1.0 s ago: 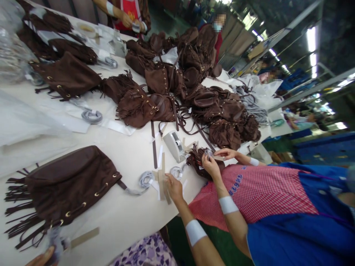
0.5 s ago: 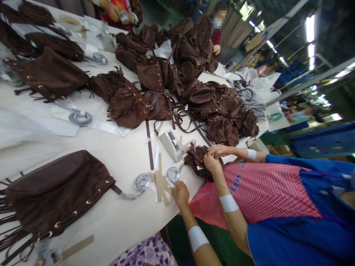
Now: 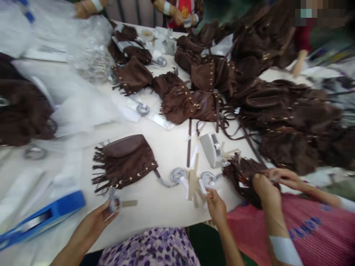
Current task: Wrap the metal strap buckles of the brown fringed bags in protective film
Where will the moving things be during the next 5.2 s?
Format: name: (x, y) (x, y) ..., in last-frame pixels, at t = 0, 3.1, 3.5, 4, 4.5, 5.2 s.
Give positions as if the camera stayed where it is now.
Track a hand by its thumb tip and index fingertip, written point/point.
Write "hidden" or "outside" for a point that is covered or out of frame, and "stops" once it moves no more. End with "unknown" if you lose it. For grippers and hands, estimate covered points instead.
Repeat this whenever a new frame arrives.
coiled strap in plastic film: (114, 202) (99, 202) (101, 201) (103, 198) stops
tan and white paper strip: (129, 203) (112, 207) (116, 203) (115, 200) hidden hidden
left hand: (109, 206)/(111, 201) (95, 204)/(96, 207) (99, 201)/(103, 204) (102, 201)/(103, 207) (102, 201)/(102, 209) (102, 200)/(104, 204)

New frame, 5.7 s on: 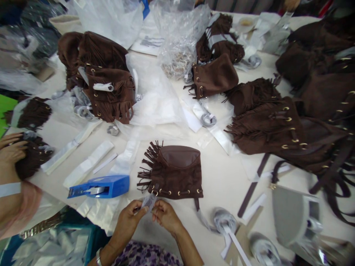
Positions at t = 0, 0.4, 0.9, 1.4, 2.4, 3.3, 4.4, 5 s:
tan and white paper strip: hidden hidden hidden hidden (147, 213) (143, 211) (140, 204) (139, 203)

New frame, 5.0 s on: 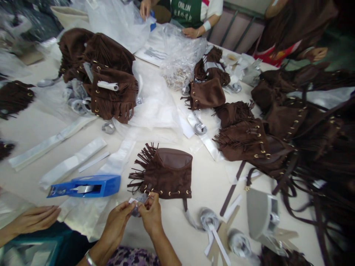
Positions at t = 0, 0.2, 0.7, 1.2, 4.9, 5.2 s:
coiled strap in plastic film: (139, 205) (139, 204) (140, 202) (145, 200) (152, 221) (148, 224)
tan and white paper strip: (133, 201) (134, 200) (138, 199) hidden (160, 227) (154, 228)
left hand: (137, 203)/(136, 205) (138, 201)/(136, 205) (138, 198)/(136, 203) (143, 202)/(143, 203) (157, 217)/(156, 219) (152, 221)/(151, 225)
right hand: (140, 203)/(147, 197) (139, 202)/(147, 197) (141, 206)/(142, 211) (147, 204)/(143, 209) unknown

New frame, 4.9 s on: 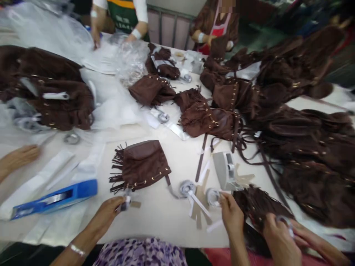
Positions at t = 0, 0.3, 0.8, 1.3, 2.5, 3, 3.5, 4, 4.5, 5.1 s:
brown fringed bag: (142, 164) (142, 164) (142, 164) (142, 164) (142, 164) (142, 164) (142, 164) (141, 167) (127, 200) (124, 211)
coiled strap in plastic film: (126, 202) (120, 202) (117, 201) (118, 199) (118, 198) (121, 200) (120, 202) (118, 205) hidden hidden
coiled strap in plastic film: (187, 188) (187, 188) (187, 188) (187, 188) (187, 188) (187, 188) (187, 188) (187, 188) (133, 151) (127, 178)
tan and white paper strip: (135, 204) (125, 203) hidden hidden (128, 196) (123, 204) (124, 206) (126, 208) hidden hidden
left hand: (130, 196)/(131, 199) (123, 198)/(124, 204) (120, 199)/(121, 203) (120, 198)/(122, 203) (118, 195)/(121, 200) (122, 199)/(122, 204) (123, 202)/(120, 208) (123, 201)/(120, 208) (89, 192)/(97, 178) (88, 207)/(105, 192)

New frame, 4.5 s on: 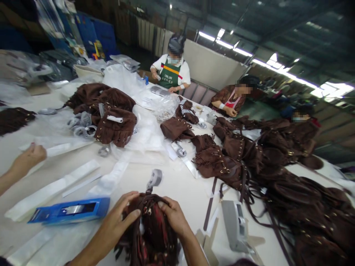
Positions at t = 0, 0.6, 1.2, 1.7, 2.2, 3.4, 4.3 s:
brown fringed bag: (149, 231) (144, 243) (145, 249) (136, 254) (134, 252) (139, 251) (142, 245)
coiled strap in plastic film: (156, 177) (143, 204) (139, 207) (144, 201) (148, 196) (152, 197) (139, 213)
left hand: (137, 209)/(138, 197) (123, 226)/(138, 214) (121, 231)/(140, 217) (130, 223)/(137, 206) (139, 233)/(145, 216) (146, 223)/(145, 227) (142, 213)/(151, 204)
right hand: (160, 206)/(156, 205) (161, 244)/(154, 230) (151, 245)/(148, 235) unknown

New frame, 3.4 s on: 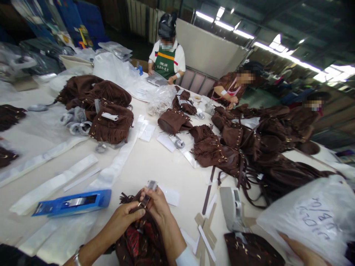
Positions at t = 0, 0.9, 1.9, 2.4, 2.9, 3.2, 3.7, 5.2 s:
brown fringed bag: (140, 235) (142, 230) (132, 228) (133, 229) (142, 228) (143, 231) (144, 231) (151, 225)
coiled strap in plastic film: (151, 187) (138, 203) (140, 188) (144, 190) (151, 191) (150, 193) (152, 196) (154, 196)
left hand: (145, 210)/(145, 214) (140, 202)/(149, 193) (136, 190)/(141, 185) (142, 195)/(144, 191) (149, 200)/(151, 197) (150, 200)/(151, 197) (153, 201)/(152, 195) (154, 199)/(153, 197)
right hand: (147, 190)/(150, 186) (145, 215)/(134, 206) (143, 194)/(143, 196) (149, 196)/(147, 182) (156, 194)/(153, 182) (154, 195)/(152, 185) (156, 198)/(154, 191) (157, 201)/(159, 190)

